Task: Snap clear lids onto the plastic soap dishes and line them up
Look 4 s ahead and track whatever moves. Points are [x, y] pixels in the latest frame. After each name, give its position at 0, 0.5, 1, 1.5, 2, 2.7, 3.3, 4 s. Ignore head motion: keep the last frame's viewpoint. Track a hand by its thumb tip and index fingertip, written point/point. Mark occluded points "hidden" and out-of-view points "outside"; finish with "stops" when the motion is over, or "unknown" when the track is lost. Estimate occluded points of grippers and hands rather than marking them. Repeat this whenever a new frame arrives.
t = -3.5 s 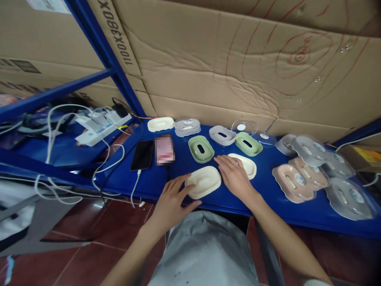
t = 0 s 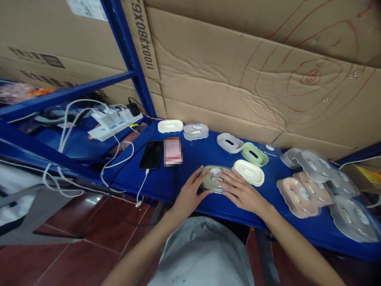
cream oval tray: [249, 172] [249, 172] [249, 172] [249, 172] [249, 172] [238, 167] [234, 164] [231, 160]
green soap dish: [215, 180] [212, 168] [200, 146] stops
lavender soap dish: [230, 143] [230, 143] [246, 140] [271, 150] stops
clear lid with sticker: [215, 177] [212, 167] [200, 144] stops
clear lid with sticker: hidden hidden [229, 144] [238, 148] [218, 167] [233, 155] [233, 152] [233, 148]
left hand: [210, 190]/[210, 172] [204, 176]/[204, 162] [221, 160]/[229, 149] [234, 151]/[233, 154] [214, 186]/[215, 186] [227, 162]/[228, 154] [227, 173]/[234, 161] [224, 166]/[227, 160]
right hand: [225, 193]/[216, 181] [232, 170]/[226, 157] [251, 149]/[248, 148] [265, 146]/[270, 139] [223, 175]/[217, 165] [242, 166]/[237, 154] [234, 176]/[232, 156] [239, 159]/[239, 147]

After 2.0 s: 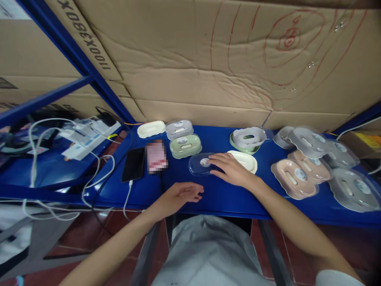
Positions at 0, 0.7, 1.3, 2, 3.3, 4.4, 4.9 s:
cream oval tray: [243, 162] [225, 160] [220, 158] [216, 154] hidden [210, 165] hidden
lavender soap dish: [248, 137] [248, 137] [248, 137] [248, 137] [221, 156] [212, 154] [217, 160]
clear lid with sticker: [204, 164] [220, 148] [219, 145] [217, 141] stops
left hand: [200, 187]/[203, 185] [214, 157]/[214, 148] [217, 168]/[222, 154] [213, 161]/[215, 155] [218, 170]/[215, 151] [208, 173]/[208, 158] [208, 171]/[209, 163]
right hand: [211, 172]/[204, 162] [232, 158]/[224, 146] [224, 170]/[220, 149] [227, 151]/[226, 138] [230, 157]/[239, 159] [223, 162]/[216, 156] [223, 159]/[218, 160]

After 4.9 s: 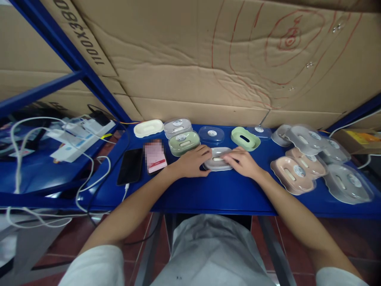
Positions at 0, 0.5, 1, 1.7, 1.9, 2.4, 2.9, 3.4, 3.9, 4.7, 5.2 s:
cream oval tray: [148, 128] [148, 128] [148, 128] [148, 128] [148, 128] [148, 128] [148, 128] [149, 131] [184, 127] [204, 164] hidden
green soap dish: [245, 138] [245, 138] [245, 138] [245, 138] [245, 138] [245, 138] [245, 138] [244, 142] [230, 164] [221, 157] [209, 158]
lavender soap dish: [218, 159] [217, 162] [214, 157] [212, 154] [213, 154] [214, 153] [219, 143] [216, 138] stops
clear lid with sticker: [211, 134] [215, 140] [221, 139] [212, 152] [213, 151] [215, 151] [219, 140] [216, 136] stops
left hand: [209, 170]/[210, 162] [212, 168]/[207, 164] [213, 168]/[212, 151] [213, 164]/[211, 146] [211, 166]/[209, 148] [210, 163]/[211, 144] [174, 130]/[179, 121] [156, 135]/[158, 132] [185, 137]/[188, 133] [198, 169]/[208, 153] [205, 176]/[212, 151]
right hand: [224, 157]/[219, 159] [224, 145]/[219, 139] [229, 146]/[226, 140] [219, 164]/[213, 150] [222, 162]/[213, 151] [220, 163]/[212, 150] [228, 149]/[225, 136] [240, 147]/[242, 141] [238, 147]/[233, 153] [225, 172]/[218, 160] [215, 170]/[206, 164]

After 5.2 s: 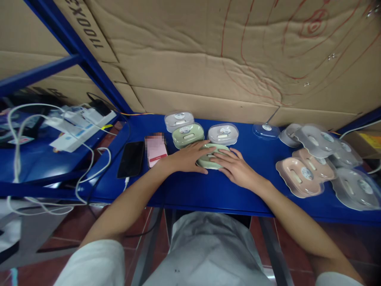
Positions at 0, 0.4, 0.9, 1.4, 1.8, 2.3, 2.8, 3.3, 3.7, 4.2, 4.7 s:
green soap dish: [188, 136] [188, 136] [188, 136] [188, 136] [188, 136] [188, 136] [188, 136] [189, 136] [196, 143] stops
green soap dish: [214, 156] [215, 157] [215, 157] [215, 157] [217, 160] [215, 160] [214, 161] [216, 164] stops
lavender soap dish: [179, 121] [179, 121] [179, 121] [179, 121] [179, 121] [179, 121] [179, 121] [179, 121] [179, 121] [182, 124] [190, 126]
clear lid with sticker: [188, 133] [188, 133] [188, 133] [188, 133] [188, 133] [188, 133] [188, 133] [189, 133] [195, 140] stops
clear lid with sticker: [224, 132] [224, 132] [224, 132] [224, 132] [224, 132] [224, 132] [224, 132] [218, 133] [227, 135] [237, 127] [239, 128]
clear lid with sticker: [266, 130] [266, 130] [256, 135] [251, 143] [242, 150] [216, 157] [214, 158] [216, 161] stops
left hand: [208, 173]/[216, 148] [211, 173]/[216, 144] [210, 171]/[216, 143] [210, 169]/[216, 141] [211, 170]/[219, 140] [210, 174]/[220, 142] [212, 158]/[218, 143] [197, 135]/[194, 130] [193, 132]/[198, 129] [182, 131]/[182, 120] [184, 128]/[186, 125]
right hand: [219, 168]/[209, 162] [237, 146]/[232, 143] [241, 143]/[244, 130] [245, 147]/[247, 135] [237, 151]/[235, 139] [217, 172]/[212, 151] [214, 173]/[211, 151] [231, 139]/[220, 128] [228, 144]/[224, 130] [231, 146]/[224, 136] [230, 134]/[225, 131]

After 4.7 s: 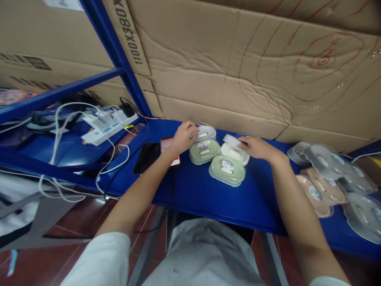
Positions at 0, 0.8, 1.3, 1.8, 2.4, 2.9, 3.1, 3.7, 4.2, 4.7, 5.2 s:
green soap dish: [205, 152] [207, 156] [212, 154] [212, 154] [219, 141] [232, 147] [232, 147] [232, 147] [232, 147] [232, 147] [243, 153]
green soap dish: [227, 171] [227, 171] [227, 171] [227, 171] [227, 171] [233, 182] [234, 180] [232, 186] [228, 179] [251, 152] [266, 142]
lavender soap dish: [236, 143] [236, 135] stops
clear lid with sticker: [205, 149] [207, 154] [213, 150] [227, 148] hidden hidden hidden hidden hidden hidden [226, 152]
clear lid with sticker: [227, 168] [227, 168] [227, 168] [227, 168] [227, 168] [233, 179] [234, 177] [270, 191] stops
left hand: [197, 135]/[200, 132] [200, 145]/[204, 138] [199, 138]/[202, 134] [199, 144]/[205, 143] [204, 143]/[206, 138] [206, 145]/[208, 137] [212, 148]/[213, 144] [213, 157]/[214, 155] [213, 156]/[214, 154] [213, 155]/[222, 149] [213, 156]/[218, 153]
right hand: [239, 144]/[234, 141] [217, 153]/[209, 143] [218, 148]/[215, 142] [209, 165]/[206, 157] [218, 144]/[216, 141] [229, 172]/[225, 164] [233, 187]/[231, 171] [232, 199]/[229, 184] [233, 194]/[227, 181] [261, 157]/[259, 149] [261, 154]/[257, 147]

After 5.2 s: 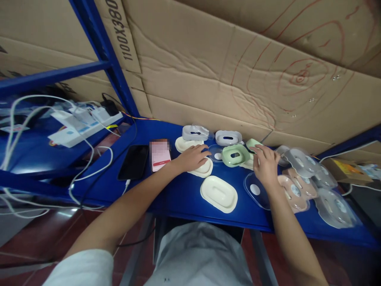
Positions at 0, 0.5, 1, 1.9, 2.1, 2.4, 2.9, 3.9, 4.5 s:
cream oval tray: [218, 194] [218, 194] [218, 194] [223, 190] [227, 189] [228, 189] [227, 199] [221, 200] hidden
cream oval tray: [200, 166] [200, 166] [200, 166] [197, 169] [194, 178] stops
green soap dish: [235, 156] [256, 150] [251, 162] [254, 163] [254, 163] [254, 163] [262, 175] [239, 207] [231, 205]
green soap dish: [255, 146] [260, 147] [264, 149] stops
left hand: [206, 159]/[211, 156] [208, 160]/[210, 157] [210, 147]/[207, 155] [187, 175]/[196, 167] [189, 190]/[197, 178] [220, 212]/[225, 199] [217, 209]/[219, 206] [219, 215]/[226, 201] [219, 213]/[224, 202]
right hand: [251, 157]/[247, 150] [260, 151]/[258, 148] [253, 155]/[250, 150] [231, 204]/[221, 196] [242, 204]/[238, 192] [261, 188]/[255, 178] [278, 183]/[272, 180] [251, 196]/[246, 188] [234, 222]/[228, 204]

